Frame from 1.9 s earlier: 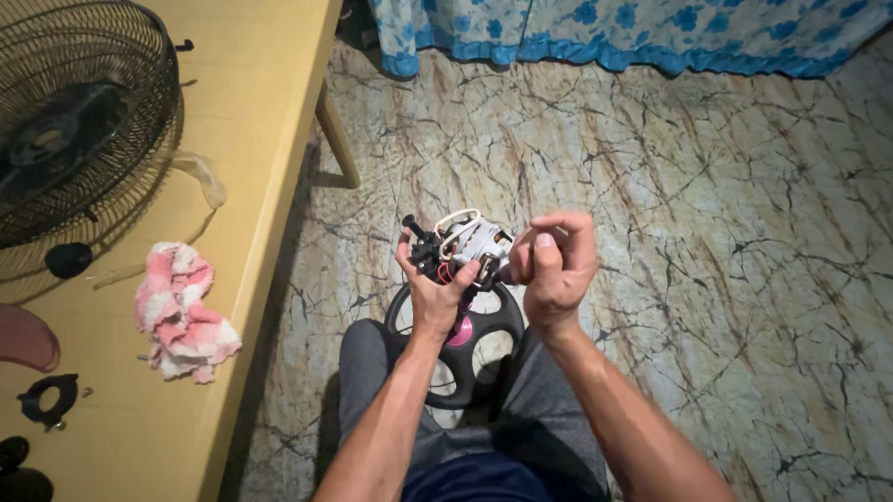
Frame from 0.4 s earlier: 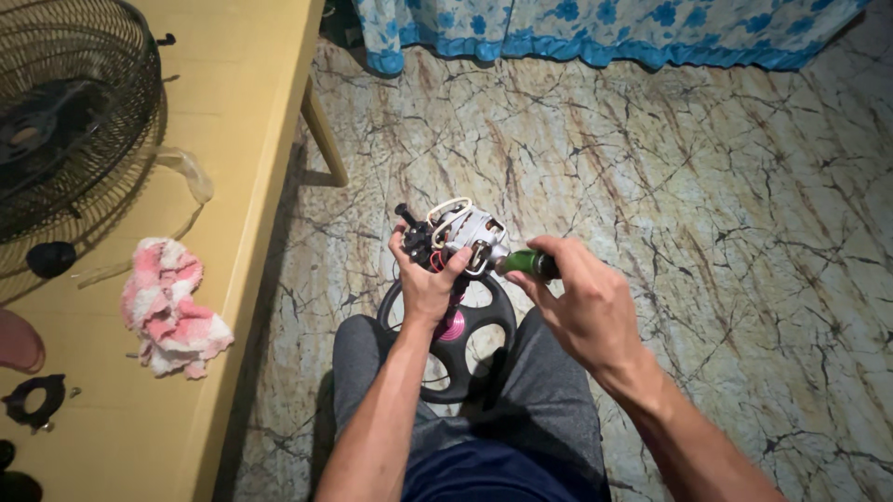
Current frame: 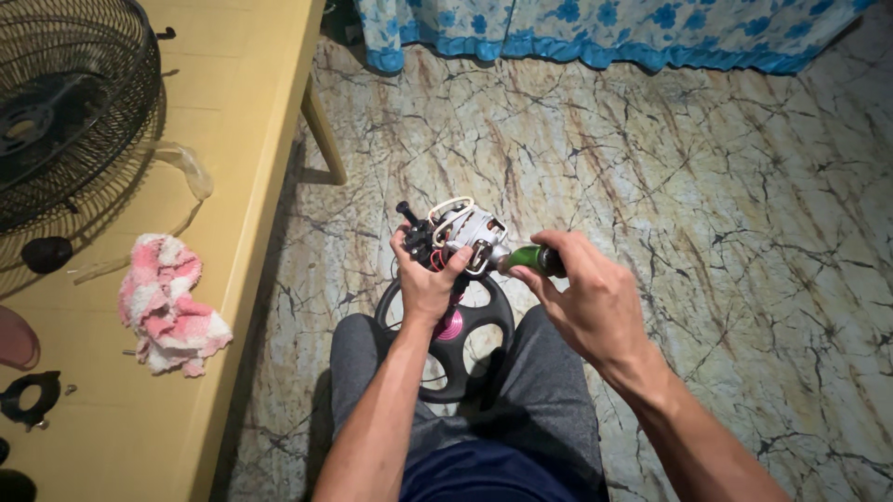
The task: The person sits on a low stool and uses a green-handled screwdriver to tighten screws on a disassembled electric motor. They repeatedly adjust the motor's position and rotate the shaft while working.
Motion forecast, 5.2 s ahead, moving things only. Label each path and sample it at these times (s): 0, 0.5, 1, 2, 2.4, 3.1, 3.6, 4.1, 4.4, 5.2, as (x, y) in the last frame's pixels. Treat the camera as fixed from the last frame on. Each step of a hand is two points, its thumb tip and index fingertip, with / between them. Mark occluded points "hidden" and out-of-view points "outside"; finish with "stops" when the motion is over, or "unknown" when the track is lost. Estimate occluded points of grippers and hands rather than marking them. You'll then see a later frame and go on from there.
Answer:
green-handled screwdriver: (526, 257) (523, 253) (520, 252) (518, 250) (520, 251) (522, 253) (515, 252) stops
right hand: (516, 273)/(539, 241) (513, 272)/(535, 236) (509, 268)/(529, 232) (512, 269)/(523, 225) (513, 269)/(528, 225) (511, 272)/(533, 230) (502, 266)/(524, 212) (498, 271)/(493, 224) (496, 268)/(512, 240) (500, 265)/(506, 217)

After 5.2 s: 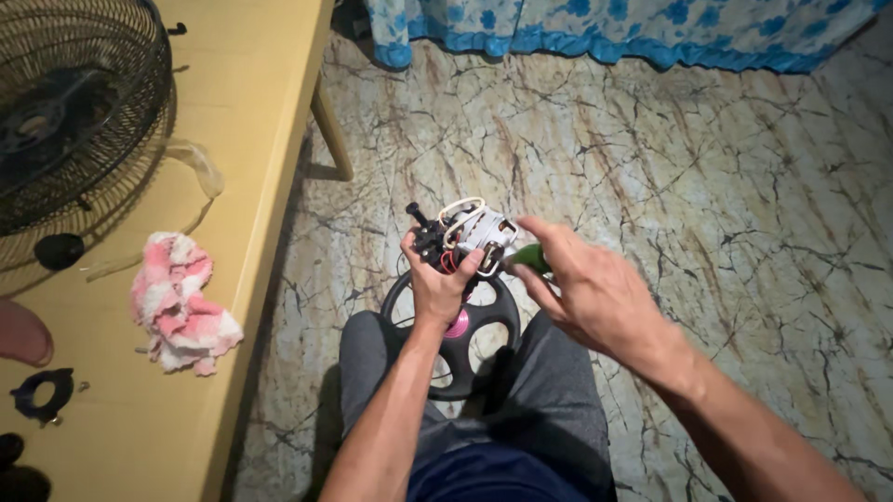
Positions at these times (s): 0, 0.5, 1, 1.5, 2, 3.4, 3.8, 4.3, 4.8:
right hand: (517, 270)/(523, 222) (518, 273)/(523, 247) (513, 266)/(537, 245) (516, 272)/(533, 246) (521, 276)/(531, 257) (514, 274)/(518, 247) (512, 259)/(544, 231) (517, 275)/(533, 253) (514, 270)/(522, 248)

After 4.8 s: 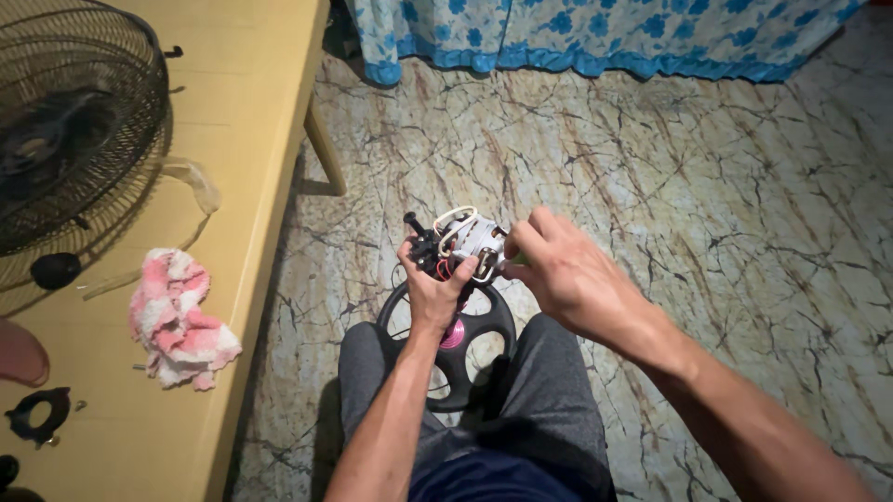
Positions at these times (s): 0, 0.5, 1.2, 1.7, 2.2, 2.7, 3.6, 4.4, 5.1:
right hand: (503, 274)/(511, 252) (501, 263)/(519, 241) (505, 252)/(534, 239) (516, 286)/(520, 268) (505, 271)/(520, 245) (506, 285)/(517, 245) (517, 273)/(538, 242) (514, 293)/(511, 240) (513, 274)/(545, 232)

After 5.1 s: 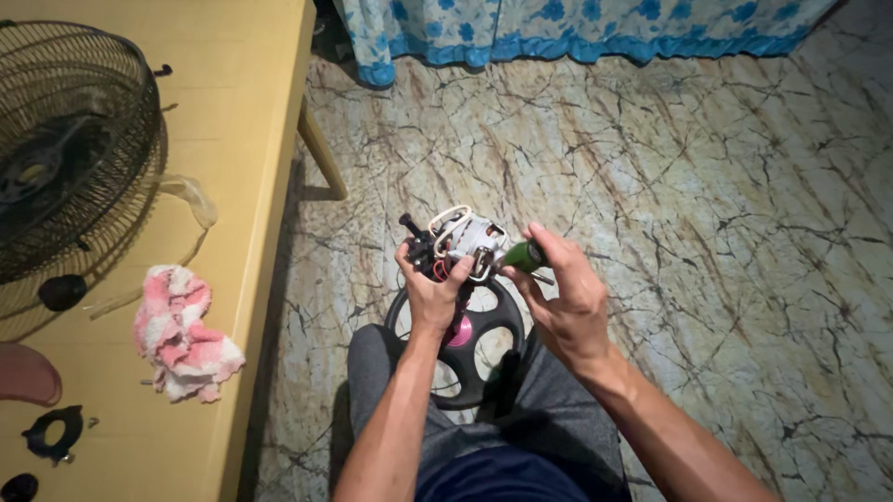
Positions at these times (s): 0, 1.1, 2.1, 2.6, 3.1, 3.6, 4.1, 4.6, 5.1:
right hand: (507, 271)/(534, 226) (520, 271)/(533, 228) (522, 277)/(549, 241) (517, 282)/(541, 247) (509, 284)/(523, 248) (507, 272)/(518, 239) (511, 272)/(516, 236) (513, 267)/(530, 228) (505, 275)/(521, 230)

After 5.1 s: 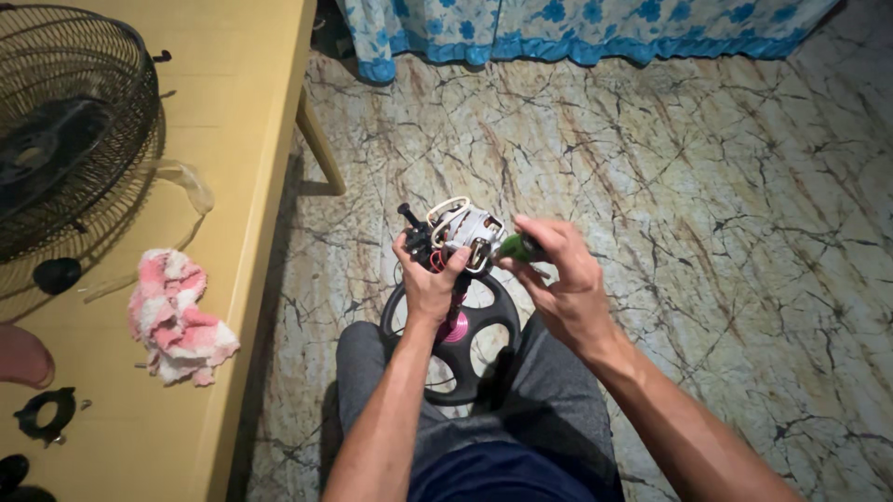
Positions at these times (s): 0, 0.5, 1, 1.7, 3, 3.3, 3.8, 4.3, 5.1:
green-handled screwdriver: (515, 247) (564, 272) (577, 281) (560, 265) (513, 262) (509, 259) (504, 259) (506, 258) (497, 250)
left hand: (465, 252)/(418, 230) (465, 252)/(418, 231) (458, 268)/(404, 250) (452, 258)/(431, 253) (448, 247)/(445, 229) stops
right hand: (504, 263)/(520, 217) (564, 282)/(600, 253) (578, 292)/(613, 266) (555, 274)/(590, 242) (496, 277)/(524, 244) (491, 272)/(521, 239) (488, 272)/(517, 240) (490, 271)/(518, 235) (481, 267)/(495, 226)

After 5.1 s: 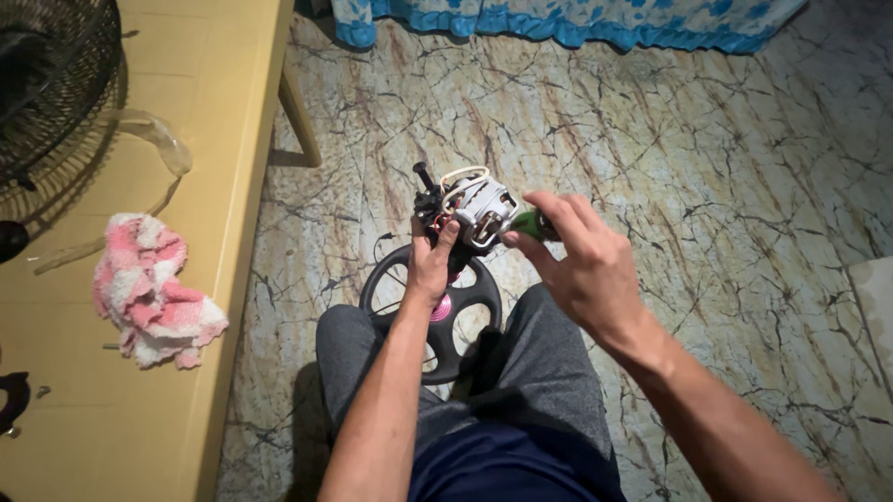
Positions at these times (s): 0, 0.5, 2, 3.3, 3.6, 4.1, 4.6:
right hand: (507, 241)/(526, 198) (503, 233)/(529, 183) (509, 242)/(509, 198) (506, 239)/(533, 217) (515, 244)/(520, 213) (506, 239)/(526, 211) (515, 241)/(545, 214)

